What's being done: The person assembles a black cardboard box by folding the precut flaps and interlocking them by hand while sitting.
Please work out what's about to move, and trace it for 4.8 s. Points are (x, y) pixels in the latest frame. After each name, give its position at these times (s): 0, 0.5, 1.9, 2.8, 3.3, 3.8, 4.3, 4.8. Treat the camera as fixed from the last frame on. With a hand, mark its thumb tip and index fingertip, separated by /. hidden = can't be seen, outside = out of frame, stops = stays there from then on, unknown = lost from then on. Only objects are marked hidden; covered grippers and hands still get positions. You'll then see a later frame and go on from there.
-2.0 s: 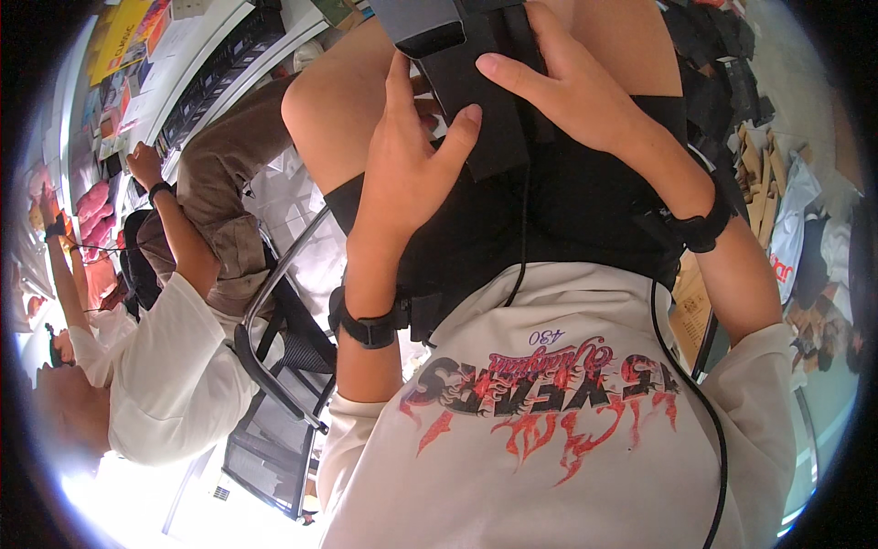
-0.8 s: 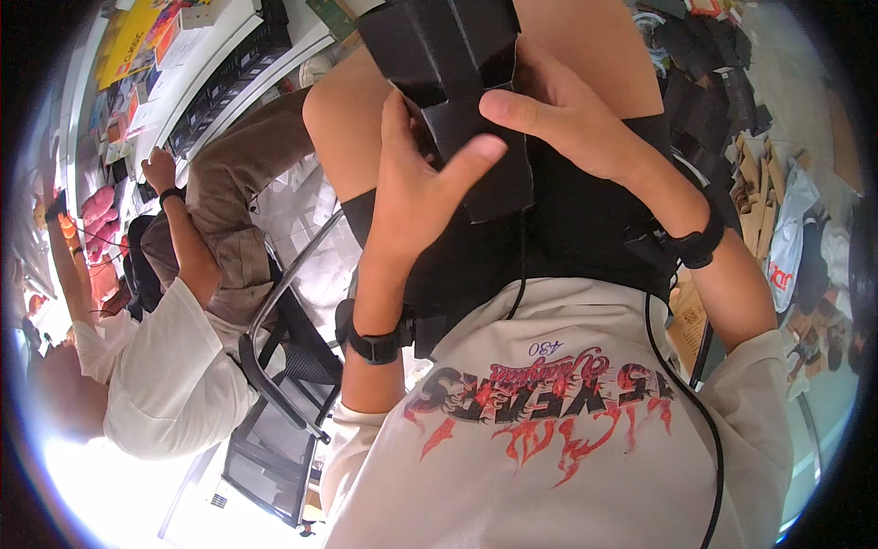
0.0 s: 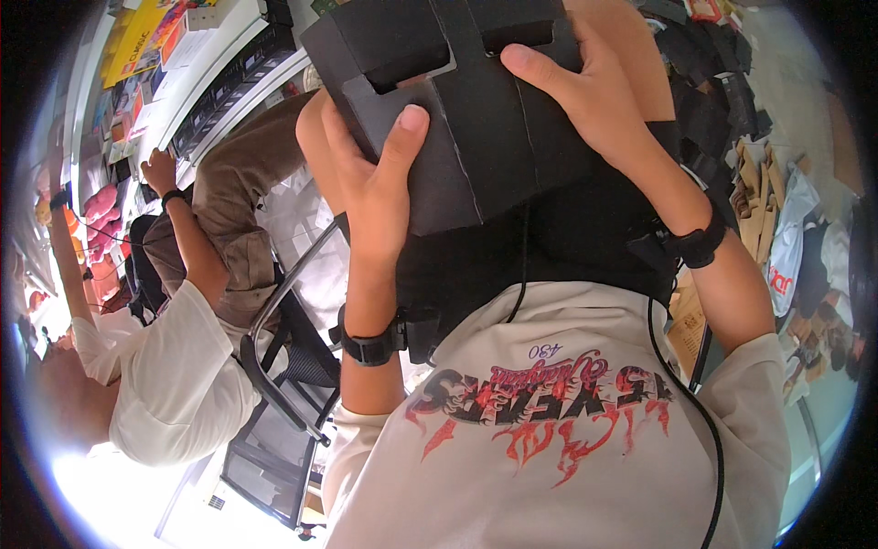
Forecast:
black precut cardboard box: (464, 103) (466, 91) (456, 83) (451, 76) (451, 79) (452, 77) (460, 77) (471, 77)
left hand: (412, 112)/(360, 85) (337, 105)/(343, 93) (375, 101)/(313, 98) (401, 105)/(318, 115) (403, 109)/(350, 102) (402, 109)/(352, 105) (396, 110)/(327, 98) (487, 142)/(437, 80)
right hand: (502, 54)/(510, 13) (519, 31)/(534, 9) (529, 24)/(551, 0) (535, 28)/(556, 6) (531, 29)/(552, 5) (536, 30)/(553, 6) (538, 26)/(555, 8) (498, 128)/(497, 54)

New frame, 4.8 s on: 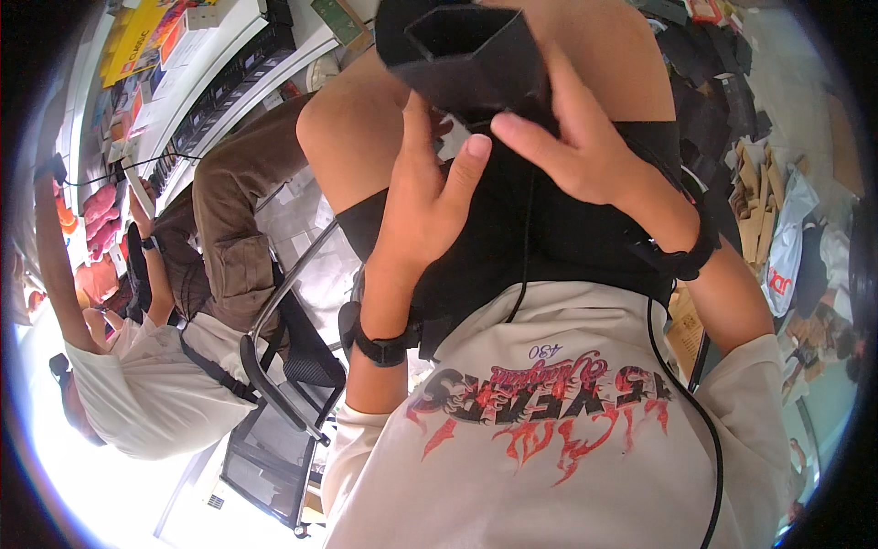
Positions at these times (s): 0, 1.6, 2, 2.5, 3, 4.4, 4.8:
black precut cardboard box: (469, 75) (454, 103) (446, 101) (457, 104) (464, 106) stops
left hand: (485, 140)/(436, 79) (499, 155)/(438, 91) (492, 146)/(432, 89) (501, 152)/(425, 80) stops
right hand: (496, 125)/(495, 52) (491, 112)/(483, 86) (488, 113)/(476, 84) (489, 101)/(490, 84) stops

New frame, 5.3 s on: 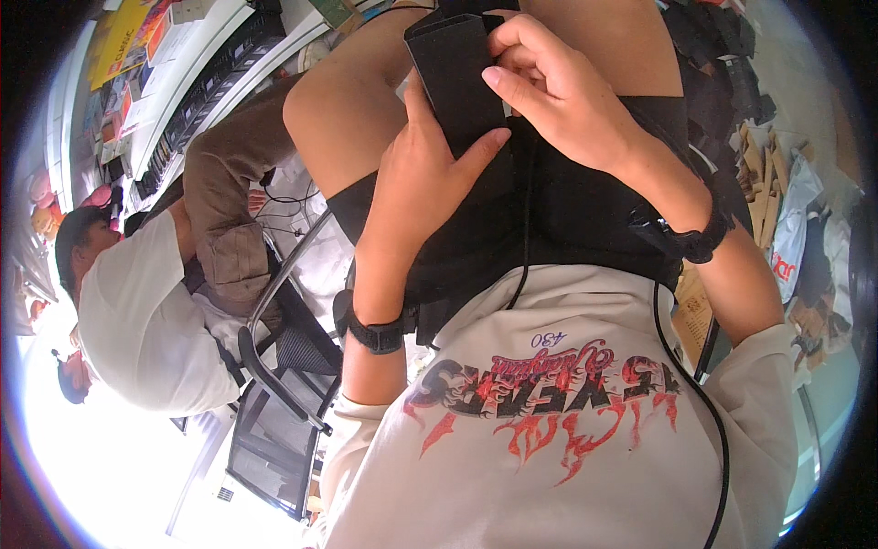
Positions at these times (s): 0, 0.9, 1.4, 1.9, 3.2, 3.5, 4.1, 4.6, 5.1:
black precut cardboard box: (460, 86) (454, 85) (454, 73) (448, 74) (481, 98) (452, 90) (470, 86) stops
left hand: (502, 135)/(419, 61) (493, 133)/(412, 65) (489, 126)/(422, 55) (505, 140)/(388, 45) (319, 89)/(340, 66) (349, 74)/(355, 63) (447, 93)/(394, 60) (450, 93)/(389, 51) (458, 102)/(400, 53)
right hand: (488, 76)/(491, 65) (482, 72)/(492, 59) (476, 80)/(475, 48) (475, 89)/(466, 49) outside (529, 29)/(498, 4) (491, 49)/(488, 13) (484, 70)/(476, 45) (481, 60)/(471, 26)

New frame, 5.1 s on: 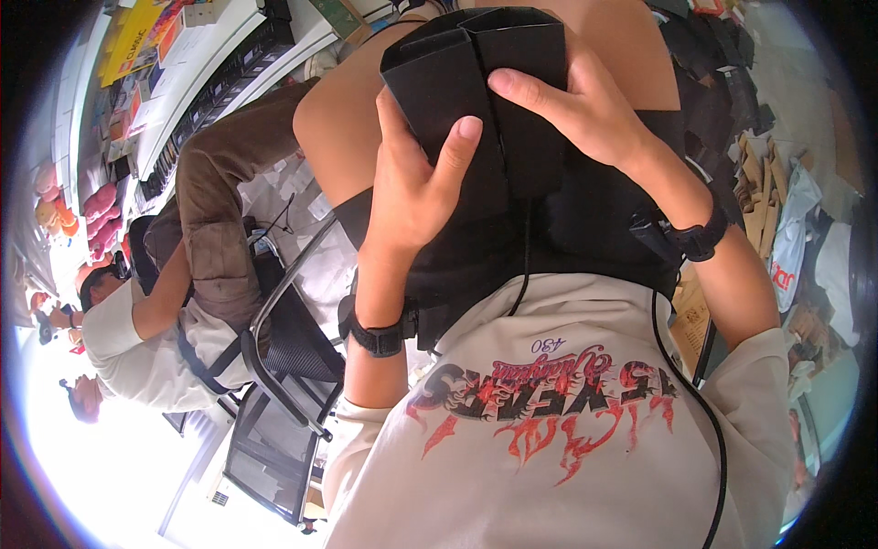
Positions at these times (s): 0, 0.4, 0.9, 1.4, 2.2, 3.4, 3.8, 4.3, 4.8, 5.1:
right hand: (496, 80)/(485, 45) (493, 81)/(488, 25) (493, 83)/(488, 27) (483, 79)/(481, 22) (476, 78)/(477, 26) (488, 78)/(499, 12) (486, 80)/(499, 8) (486, 83)/(497, 20) (486, 83)/(492, 27) unknown

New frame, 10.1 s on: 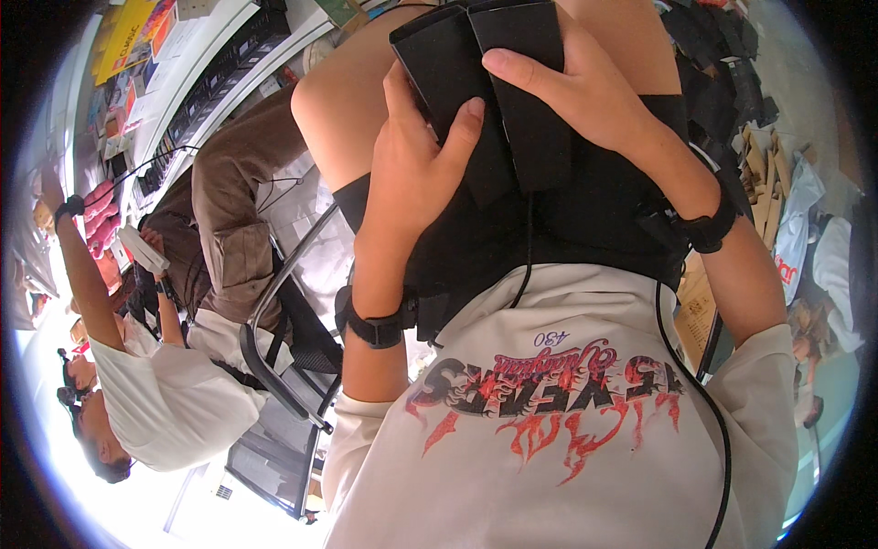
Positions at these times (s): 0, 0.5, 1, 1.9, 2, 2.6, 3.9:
left hand: (476, 108)/(411, 57) (476, 107)/(414, 55) (478, 106)/(416, 55) (464, 99)/(400, 39) (467, 102)/(398, 42) (444, 89)/(384, 45) (415, 88)/(359, 59)
right hand: (489, 56)/outside (488, 60)/(488, 4) (489, 58)/(486, 10) (491, 57)/(491, 16) (491, 55)/(500, 9) (514, 50)/outside (579, 3)/outside

